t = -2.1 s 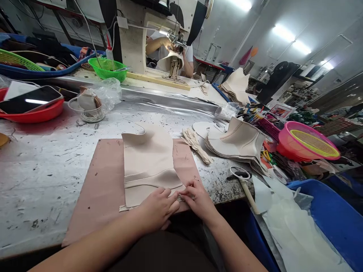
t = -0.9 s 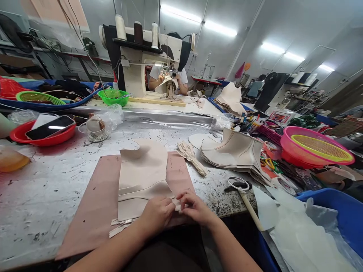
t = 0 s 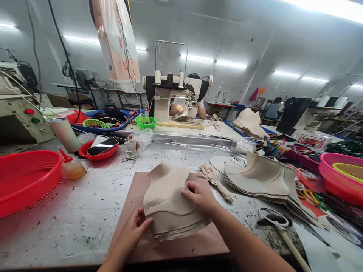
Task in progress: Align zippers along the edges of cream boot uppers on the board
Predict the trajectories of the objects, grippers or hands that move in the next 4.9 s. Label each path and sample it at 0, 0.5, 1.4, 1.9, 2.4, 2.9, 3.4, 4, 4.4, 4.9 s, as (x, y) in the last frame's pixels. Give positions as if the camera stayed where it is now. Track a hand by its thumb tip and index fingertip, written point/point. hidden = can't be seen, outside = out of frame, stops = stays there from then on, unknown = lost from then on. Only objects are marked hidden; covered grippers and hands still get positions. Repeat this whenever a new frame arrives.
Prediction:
cream boot upper with zipper: (171, 202) (191, 199) (156, 183) (178, 226) (178, 224) (179, 228) (179, 230) (179, 231) (179, 233) (182, 232)
left hand: (155, 215)/(154, 212) (140, 199)/(140, 195) (141, 193)/(140, 191) (154, 210)/(155, 212) (159, 219)/(160, 223) (147, 252)/(153, 257) (146, 257)/(158, 242) (150, 258)/(160, 243) (164, 264)/(164, 237) (177, 267)/(176, 239)
right hand: (181, 190)/(186, 195) (195, 194)/(186, 187) (170, 191)/(166, 193) (186, 234)/(180, 238) (163, 246)/(163, 245) (162, 240)/(166, 240) (161, 233)/(165, 236) (160, 233)/(165, 234) (175, 229)/(179, 230) (174, 229)/(181, 225)

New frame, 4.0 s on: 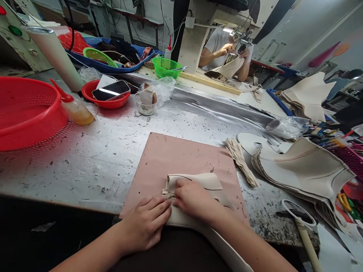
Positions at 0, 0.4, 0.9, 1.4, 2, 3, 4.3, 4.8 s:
cream boot upper with zipper: (196, 204) (194, 206) (196, 203) (206, 206) (213, 206) (212, 204) (205, 215) (205, 223)
left hand: (163, 223)/(174, 211) (177, 231)/(178, 205) (189, 232)/(189, 207) (190, 229)/(197, 206) (205, 234)/(209, 204) (207, 231)/(217, 204) (177, 202)/(171, 205) (185, 235)/(180, 213)
right hand: (174, 201)/(178, 201) (190, 200)/(193, 201) (189, 200)/(195, 196) (216, 203)/(219, 202) (228, 206)/(234, 203) (231, 201)/(237, 204) (228, 214)/(216, 205) (231, 236)/(224, 228)

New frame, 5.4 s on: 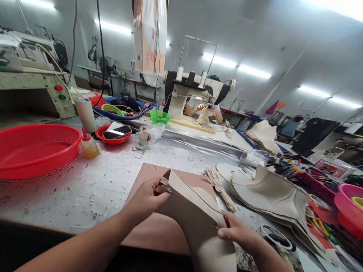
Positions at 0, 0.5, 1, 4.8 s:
cream boot upper with zipper: (199, 219) (192, 197) (199, 211) (205, 133)
left hand: (172, 193)/(171, 191) (204, 178)/(200, 178) (218, 187)/(200, 192) unknown
right hand: (218, 227)/(206, 212) (210, 174)/(212, 178) (224, 205)/(231, 215) (284, 214)/(288, 213)

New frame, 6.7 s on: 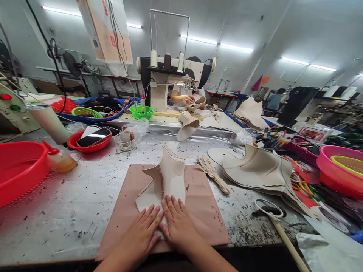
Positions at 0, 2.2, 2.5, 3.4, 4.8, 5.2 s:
cream zipper: hidden (200, 212) (157, 226) (174, 232) (189, 216) (183, 203)
left hand: (159, 233)/(165, 214) (203, 177)/(201, 171) (159, 203)/(162, 208) (143, 226)/(137, 235) (183, 178)/(184, 182) (183, 170)/(182, 170)
right hand: (159, 227)/(160, 203) (205, 222)/(199, 213) (174, 227)/(168, 233) (165, 241)/(159, 233) (186, 186)/(182, 187) (187, 204)/(184, 207)

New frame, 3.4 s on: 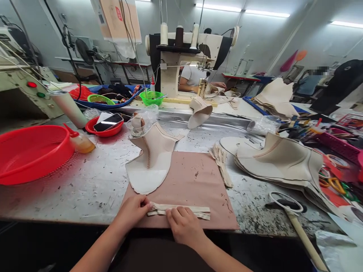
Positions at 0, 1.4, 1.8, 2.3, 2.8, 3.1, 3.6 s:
cream zipper: (180, 212) (196, 199) (190, 187) (191, 183) (191, 187) stops
left hand: (153, 203)/(147, 210) (191, 164)/(192, 168) (192, 156)/(190, 156) (192, 189)/(191, 190) (195, 236)/(195, 211) (197, 236)/(195, 209) (197, 233)/(194, 212)
right hand: (172, 218)/(167, 210) (194, 171)/(190, 172) (194, 188)/(191, 190) (194, 193)/(191, 197) (194, 198)/(189, 198) (197, 202)/(189, 194) (196, 200)/(187, 192)

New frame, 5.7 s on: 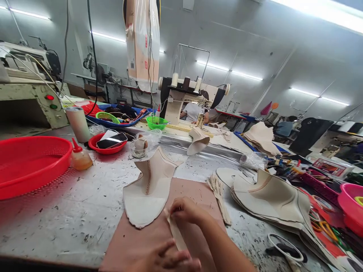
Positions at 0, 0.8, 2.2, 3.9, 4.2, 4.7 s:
cream boot upper: (150, 187) (150, 187) (170, 183) (183, 215) (180, 213) (181, 212)
cream zipper: (178, 236) (167, 249) hidden (165, 254) stops
left hand: (173, 256)/(187, 255) (152, 245)/(157, 248) (158, 186)/(160, 184) outside/(158, 264) outside/(163, 252) (153, 271)/(162, 252)
right hand: (174, 215)/(169, 218) (182, 250)/(177, 257) (185, 186)/(181, 183) (175, 235)/(178, 257) (172, 236)/(177, 256) (173, 235)/(176, 254)

